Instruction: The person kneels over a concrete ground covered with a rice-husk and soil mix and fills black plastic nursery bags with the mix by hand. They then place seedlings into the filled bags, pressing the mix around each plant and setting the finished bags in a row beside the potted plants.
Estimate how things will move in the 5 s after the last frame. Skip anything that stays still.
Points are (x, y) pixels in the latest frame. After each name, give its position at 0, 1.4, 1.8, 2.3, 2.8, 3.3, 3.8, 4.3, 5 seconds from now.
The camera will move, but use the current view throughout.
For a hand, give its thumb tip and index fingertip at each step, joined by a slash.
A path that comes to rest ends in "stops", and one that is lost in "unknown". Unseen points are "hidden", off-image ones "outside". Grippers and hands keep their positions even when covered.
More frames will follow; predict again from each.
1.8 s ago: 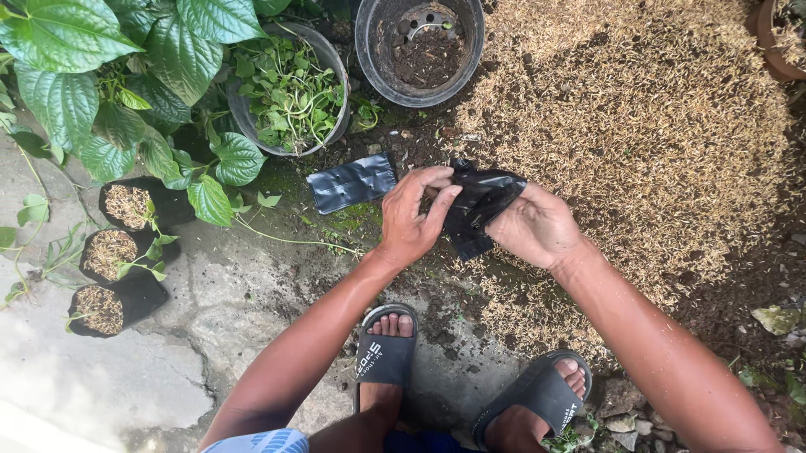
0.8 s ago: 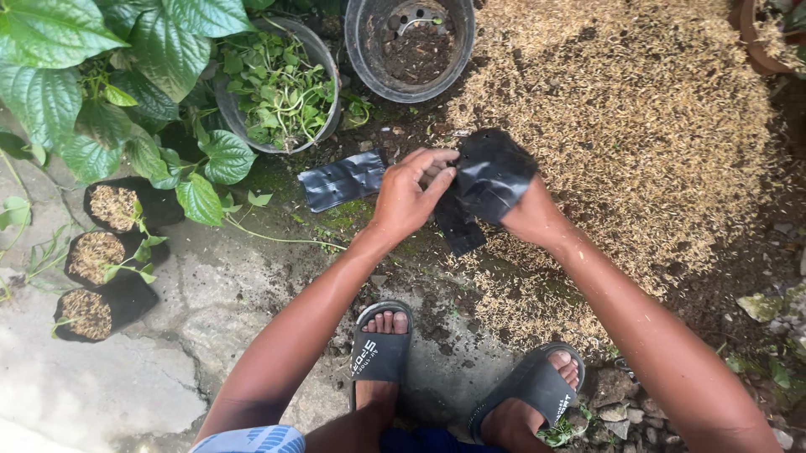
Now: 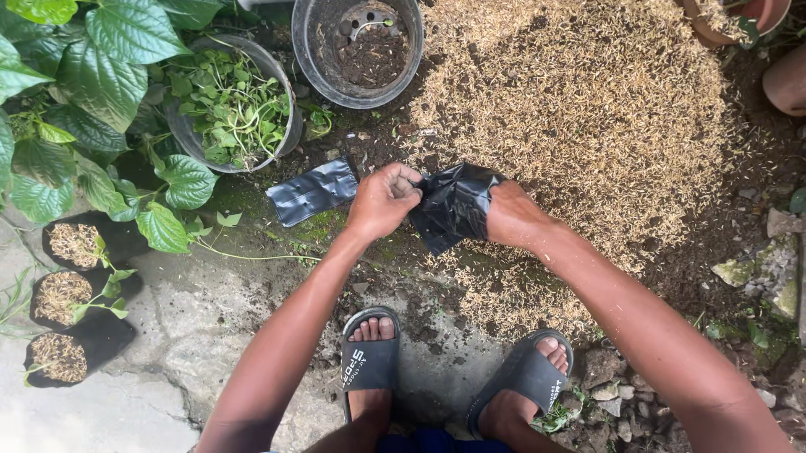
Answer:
black plastic nursery bag: (455, 204) (474, 220) (474, 207) (441, 193) (483, 190) (472, 193) (470, 200) (448, 205) (455, 200)
left hand: (419, 195)/(418, 186) (460, 253)/(455, 221) (457, 247)/(477, 216) (425, 211)/(409, 230) (442, 213)/(453, 177) (437, 222)/(448, 205) (444, 226)/(451, 195) (430, 221)/(422, 186) (439, 222)/(450, 222)
right hand: (473, 217)/(466, 202) (468, 226)/(464, 230) (536, 155)/(527, 146) (567, 184)/(612, 125) (601, 162)/(640, 146) (488, 191)/(502, 190) (478, 213)/(462, 209) (464, 214)/(462, 215) (469, 213)/(461, 210)

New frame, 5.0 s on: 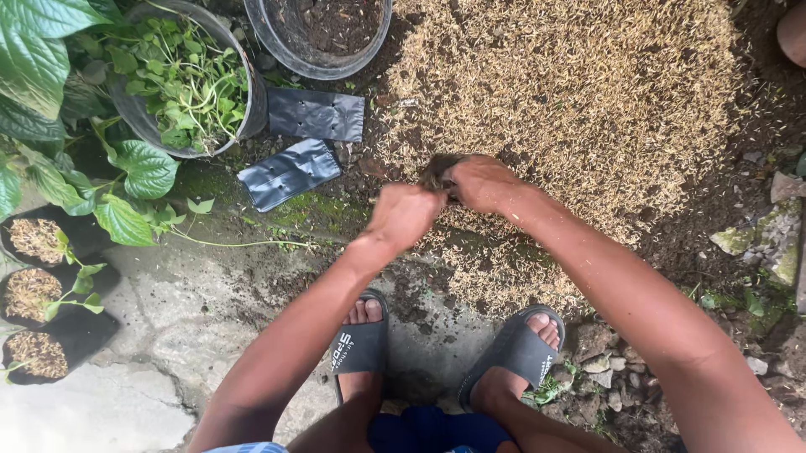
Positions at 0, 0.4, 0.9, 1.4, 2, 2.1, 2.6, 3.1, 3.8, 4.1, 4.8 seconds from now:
black plastic nursery bag: (442, 175) (453, 174) (470, 171) (466, 167) (451, 172) (459, 173) (472, 170) (467, 171) (458, 171) (460, 171) (464, 174)
left hand: (426, 200)/(437, 199) (430, 192)/(431, 194) (436, 184)/(439, 187) (441, 187)/(442, 191) (427, 193)/(431, 197) (431, 192)/(437, 191) (458, 193)/(451, 178) (431, 181)/(445, 150) (435, 183)/(452, 152) (448, 184)/(459, 153) (218, 96)/(211, 82)
right hand: (458, 189)/(450, 185) (452, 192)/(464, 196) (455, 196)/(457, 183) (460, 186)/(459, 180) (456, 185)/(448, 182) (475, 157)/(464, 151) (563, 187)/(601, 141) (529, 164)/(519, 158) (475, 183)/(473, 184) (470, 187)/(467, 184) (494, 207)/(487, 190)

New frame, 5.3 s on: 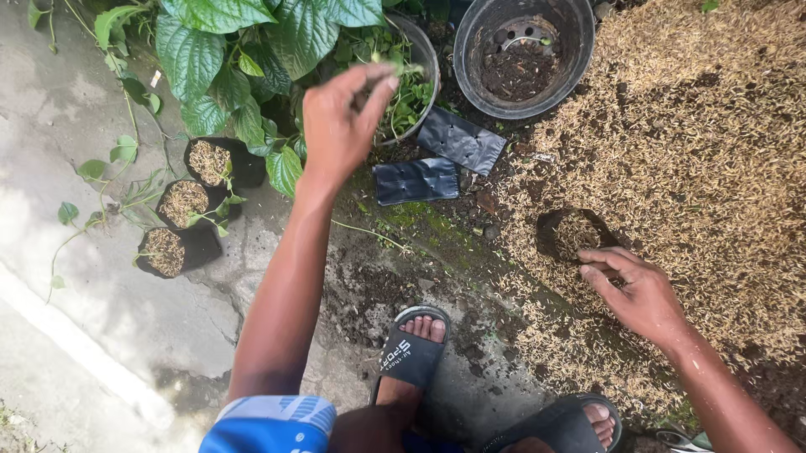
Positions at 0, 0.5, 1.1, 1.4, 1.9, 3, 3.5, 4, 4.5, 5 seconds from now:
small green seedling: (398, 67) (535, 227) (539, 202) (529, 223) (524, 218) (546, 212) (555, 215) (560, 217) (555, 218) (550, 224)
left hand: (388, 87)/(388, 72) (500, 228)/(510, 219) (543, 254)/(557, 221) (540, 245)/(545, 244) (546, 231)/(551, 219) (550, 229)/(544, 218) (554, 233)/(558, 222) (561, 233)/(560, 225) (553, 230)/(552, 225) (542, 228)/(547, 221)
right hand: (584, 274)/(580, 255) (548, 250)/(546, 232) (568, 250)/(565, 237) (564, 259)/(563, 247) (562, 265)/(570, 244) (607, 228)/(615, 211) (573, 236)/(582, 220) (655, 215)/(689, 194) (616, 271)/(673, 247) (746, 171)/(796, 144)

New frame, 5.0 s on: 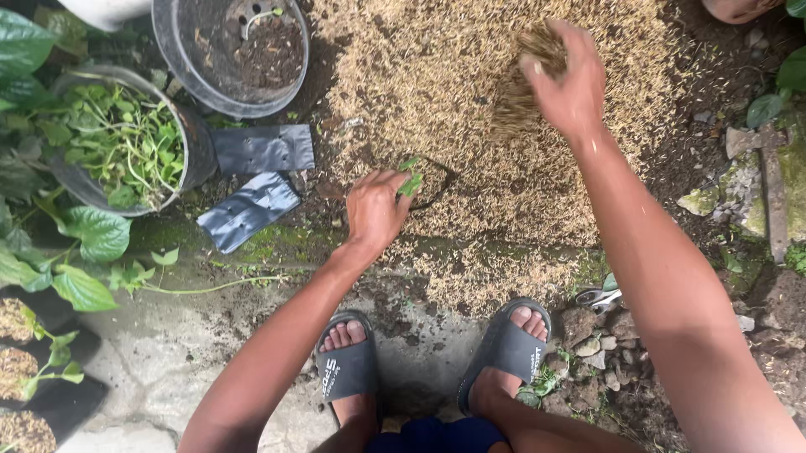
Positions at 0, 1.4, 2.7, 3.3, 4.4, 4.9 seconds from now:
small green seedling: (411, 177) (390, 203) (425, 200) stops
left hand: (407, 184)/(408, 176) (399, 195)/(398, 182) (411, 191)/(418, 173) (434, 215)/(420, 184) (434, 210)/(437, 191) (418, 200)/(414, 179)
right hand: (523, 52)/(550, 7) (418, 159)/(412, 149) (460, 161)/(460, 111) (474, 192)/(476, 141) (454, 142)/(455, 125) (452, 169)/(433, 158)

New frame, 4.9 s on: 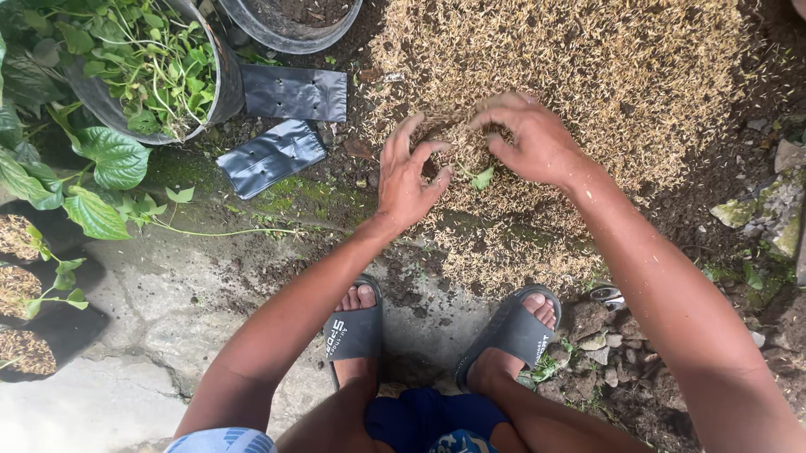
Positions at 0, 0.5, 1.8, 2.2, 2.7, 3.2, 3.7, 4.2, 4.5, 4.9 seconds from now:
small green seedling: (479, 177) (479, 177) (472, 186) (475, 163) (474, 173) (470, 185) (467, 180) (463, 177) (455, 180) (436, 161)
left hand: (446, 171)/(444, 147) (436, 164)/(431, 145) (430, 149)/(405, 170) (423, 150)/(405, 169) (434, 134)/(411, 150) (434, 155)/(408, 175) (442, 159)/(424, 179) (428, 142)/(427, 143) (430, 166)/(432, 143) (414, 156)/(411, 157)
right hand: (488, 142)/(469, 128) (453, 144)/(447, 128) (481, 150)/(505, 166) (484, 151)/(502, 165) (447, 124)/(463, 107) (455, 146)/(479, 138) (454, 159)/(448, 128) (461, 122)/(468, 133) (481, 136)/(499, 158) (487, 138)/(484, 153)

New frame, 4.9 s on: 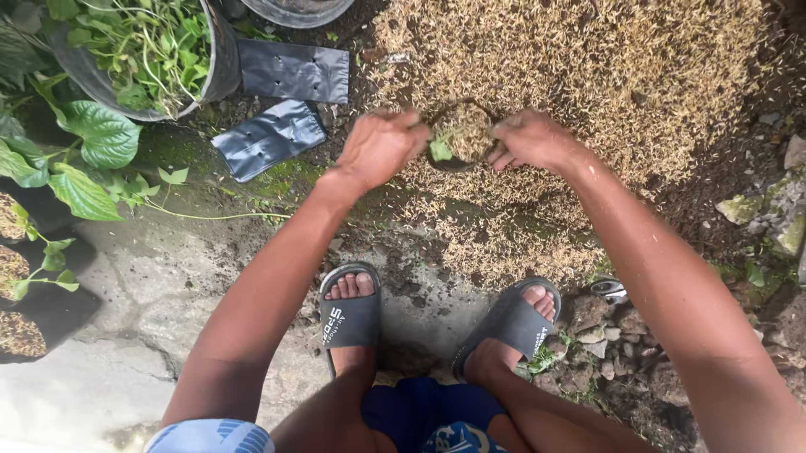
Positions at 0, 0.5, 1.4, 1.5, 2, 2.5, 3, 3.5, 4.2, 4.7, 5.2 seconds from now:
black plastic nursery bag: (460, 135) (466, 129) (471, 121) (475, 124) (477, 117) (462, 131) (463, 128) (464, 135) (461, 131) (464, 134) (458, 137)
small green seedling: (442, 146) (453, 159) (465, 142) (476, 138) (488, 122) (453, 158) (439, 125) (434, 138) (436, 130) stops
left hand: (416, 142)/(413, 143) (433, 162)/(438, 157) (446, 140)/(442, 144) (445, 143)/(453, 119) (452, 163)/(439, 106) (438, 183)/(413, 124) (430, 157)/(431, 94) (433, 169)/(421, 143) (434, 152)/(434, 165) (429, 159)/(428, 164) (405, 156)/(412, 149)
right hand: (492, 125)/(488, 141) (478, 183)/(466, 156) (464, 160)/(475, 172) (469, 153)/(469, 163) (477, 132)/(477, 149) (509, 139)/(496, 140) (499, 150)/(489, 160) (507, 155)/(498, 165) (465, 184)/(466, 182) (497, 123)/(504, 141) (483, 149)/(495, 169)

